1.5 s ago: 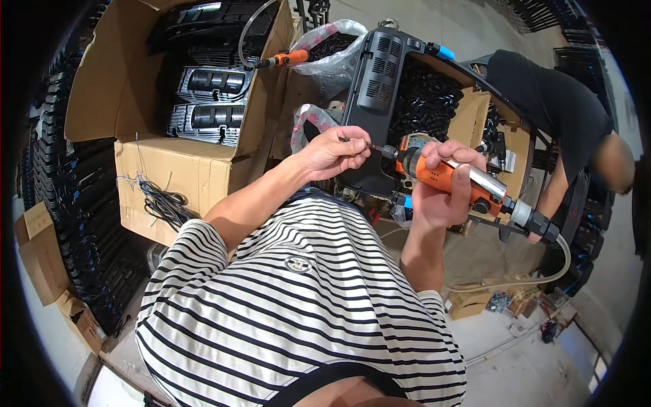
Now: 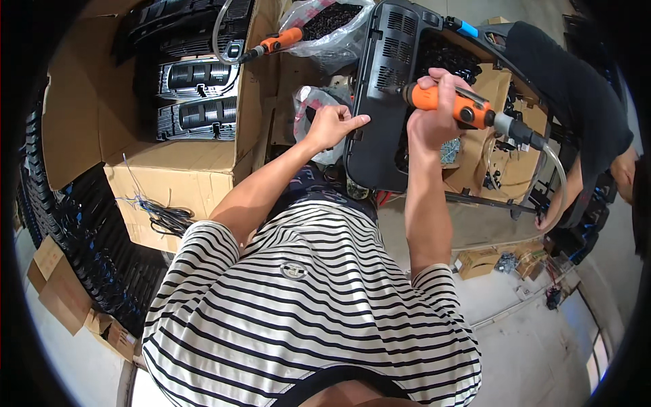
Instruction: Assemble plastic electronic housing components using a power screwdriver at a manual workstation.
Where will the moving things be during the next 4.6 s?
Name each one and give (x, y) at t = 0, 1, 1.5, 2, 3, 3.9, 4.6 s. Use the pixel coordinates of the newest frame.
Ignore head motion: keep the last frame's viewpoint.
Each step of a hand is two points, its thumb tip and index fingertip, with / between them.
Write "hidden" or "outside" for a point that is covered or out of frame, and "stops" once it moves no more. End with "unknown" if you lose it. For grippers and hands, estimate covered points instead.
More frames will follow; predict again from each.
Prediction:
orange pneumatic screwdriver: (460, 106) (411, 82) (456, 144) (462, 269) (460, 283) (435, 222) (454, 253)
left hand: (366, 120)/(343, 130) (313, 127)/(323, 130) (332, 126)/(346, 131) (396, 206)/(398, 206) (409, 225)/(404, 230) (349, 163)/(336, 167) (370, 203)/(375, 201)
right hand: (451, 79)/(450, 78) (378, 62)/(384, 60) (439, 115)/(437, 108) (467, 263)/(467, 250) (469, 278)/(468, 268) (419, 204)/(425, 202) (445, 237)/(448, 227)

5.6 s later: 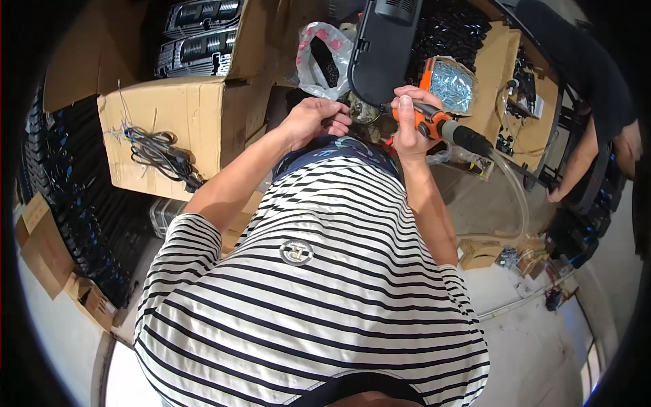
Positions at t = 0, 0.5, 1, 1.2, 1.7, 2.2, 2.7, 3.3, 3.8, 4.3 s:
orange pneumatic screwdriver: (429, 121) (425, 117) (457, 136) (460, 123) (423, 71) (397, 57) (392, 58) (402, 61) (487, 65) (508, 44)
handful of small black screws: hidden hidden (351, 112) (350, 106) (342, 89) hidden hidden hidden hidden hidden
left hand: (339, 103)/(347, 112) (337, 100)/(345, 106) (362, 90)/(369, 97) (365, 83)/(370, 91) (353, 67)/(361, 79) (316, 67)/(326, 70) (313, 60)/(323, 68) (329, 62)/(334, 67) (372, 41)/(378, 41) (410, 4)/(414, 10)
right hand: (403, 98)/(411, 95) (396, 98)/(403, 93) (450, 118)/(444, 100) (458, 106)/(448, 87) (400, 47)/(408, 40) (362, 43)/(370, 38) (359, 44)/(367, 38) (372, 45)/(377, 37) (496, 52)/(475, 37) (522, 42)/(507, 28)

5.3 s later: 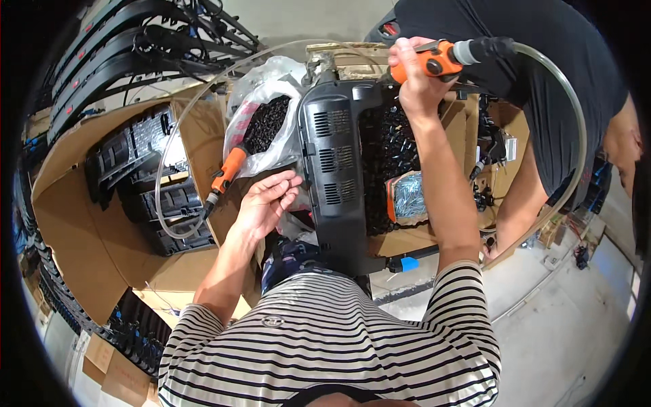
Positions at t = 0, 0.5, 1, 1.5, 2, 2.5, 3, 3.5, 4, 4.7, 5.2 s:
orange pneumatic screwdriver: (433, 62) (456, 108) (441, 199) (425, 101) (389, 62) (383, 57) (376, 54) (406, 211) (395, 184) (332, 117) (337, 115)
left hand: (286, 179)/(294, 172) (294, 176)/(302, 166) (326, 151)/(336, 143) (306, 142)/(323, 141) (273, 171)/(280, 168) (269, 176)/(279, 172) (288, 178)/(296, 173) (306, 177)/(316, 172) (306, 165)/(318, 171) (294, 198)/(299, 200) (310, 206)/(313, 206)
right hand: (402, 44)/(409, 44) (433, 81)/(435, 74) (457, 184)/(437, 161) (403, 70)/(396, 68) (362, 39)/(364, 40) (350, 40)/(358, 41) (343, 39)/(353, 43) (396, 184)/(377, 176) (376, 153)/(370, 148) (299, 104)/(307, 101) (302, 99)/(309, 95)

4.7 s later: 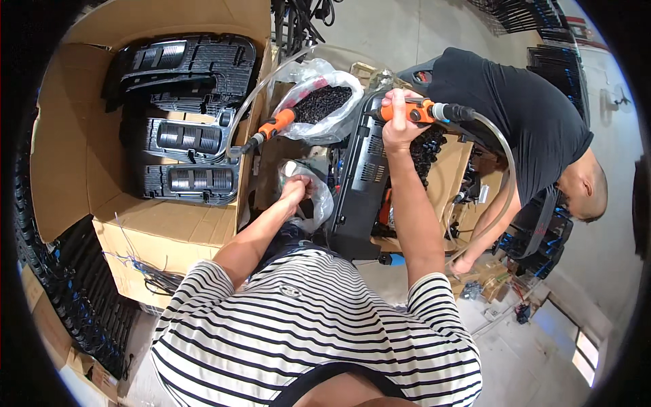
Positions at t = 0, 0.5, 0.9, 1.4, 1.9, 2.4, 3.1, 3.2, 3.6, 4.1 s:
orange pneumatic screwdriver: (415, 111) (420, 111) (457, 240) (430, 305) (404, 318) (396, 328) (409, 319) (413, 312) (424, 288) (419, 294)
left hand: (308, 179)/(312, 182) (308, 196)/(310, 197) (309, 198)/(308, 195) (305, 198)/(302, 194) (322, 101)/(325, 99) (413, 195)/(413, 190) (398, 194)/(400, 188) (400, 200)/(402, 193) (422, 271)/(419, 270) (367, 188)/(366, 183)
right hand: (398, 94)/(402, 95) (403, 92)/(407, 92) (466, 230)/(461, 220) (435, 296)/(434, 290) (407, 308)/(409, 305) (401, 317)/(401, 317) (412, 308)/(412, 308) (416, 301)/(416, 300) (418, 279)/(420, 280) (414, 285)/(415, 287)

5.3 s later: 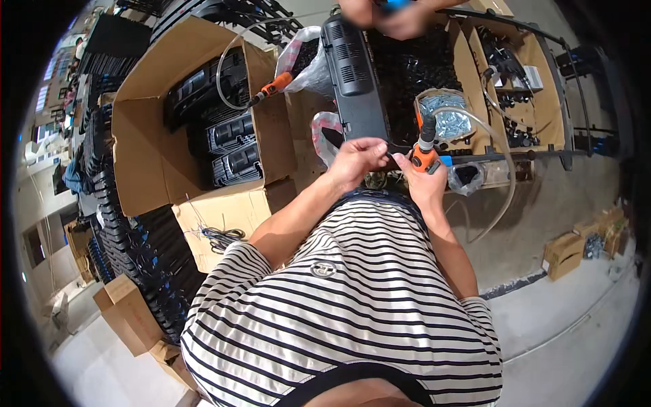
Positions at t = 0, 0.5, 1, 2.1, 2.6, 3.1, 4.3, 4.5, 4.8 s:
orange pneumatic screwdriver: (423, 157) (443, 169) (455, 198) (381, 121) (352, 131) (345, 137) (353, 112) (357, 107) (356, 104)
left hand: (380, 141)/(385, 142) (350, 126)/(342, 122) (313, 72)/(311, 70) (305, 106)/(314, 96) (314, 130)/(322, 124) (316, 119)/(323, 126) (330, 127)/(341, 135) (323, 134)/(334, 140) (327, 139)/(335, 145)
right hand: (400, 157)/(411, 157) (422, 161)/(429, 164) (438, 180)/(443, 183) (375, 96)/(373, 92) (355, 111)/(347, 105) (350, 120)/(340, 106) (336, 101)/(339, 99) (337, 95)/(341, 95) (336, 93)/(340, 94)

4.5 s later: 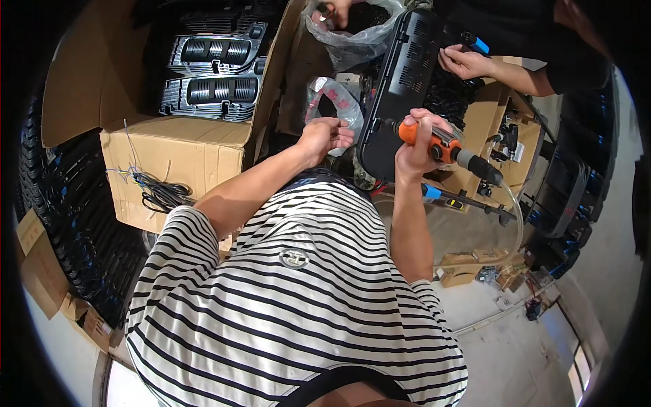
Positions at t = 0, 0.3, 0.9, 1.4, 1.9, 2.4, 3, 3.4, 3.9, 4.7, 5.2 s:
orange pneumatic screwdriver: (437, 144) (434, 137) (440, 154) (453, 193) (438, 185) (445, 182) (447, 182) (452, 188) (459, 200) (455, 198) (426, 163)
left hand: (340, 113)/(347, 126) (342, 121)/(346, 131) (353, 122)/(358, 132) (370, 133)/(375, 145) (370, 132)/(374, 147) (370, 133)/(372, 151) (373, 131)/(376, 151) (372, 134)/(366, 156) (374, 131)/(371, 152) (370, 128)/(376, 157) (332, 140)/(340, 138)
right hand: (425, 118)/(425, 118) (420, 112)/(420, 112) (423, 128)/(426, 122) (452, 177)/(447, 163) (433, 165)/(428, 155) (446, 164)/(437, 155) (448, 166)/(439, 155) (456, 173)/(444, 159) (470, 193)/(459, 171) (461, 190)/(452, 166) (419, 143)/(416, 137)

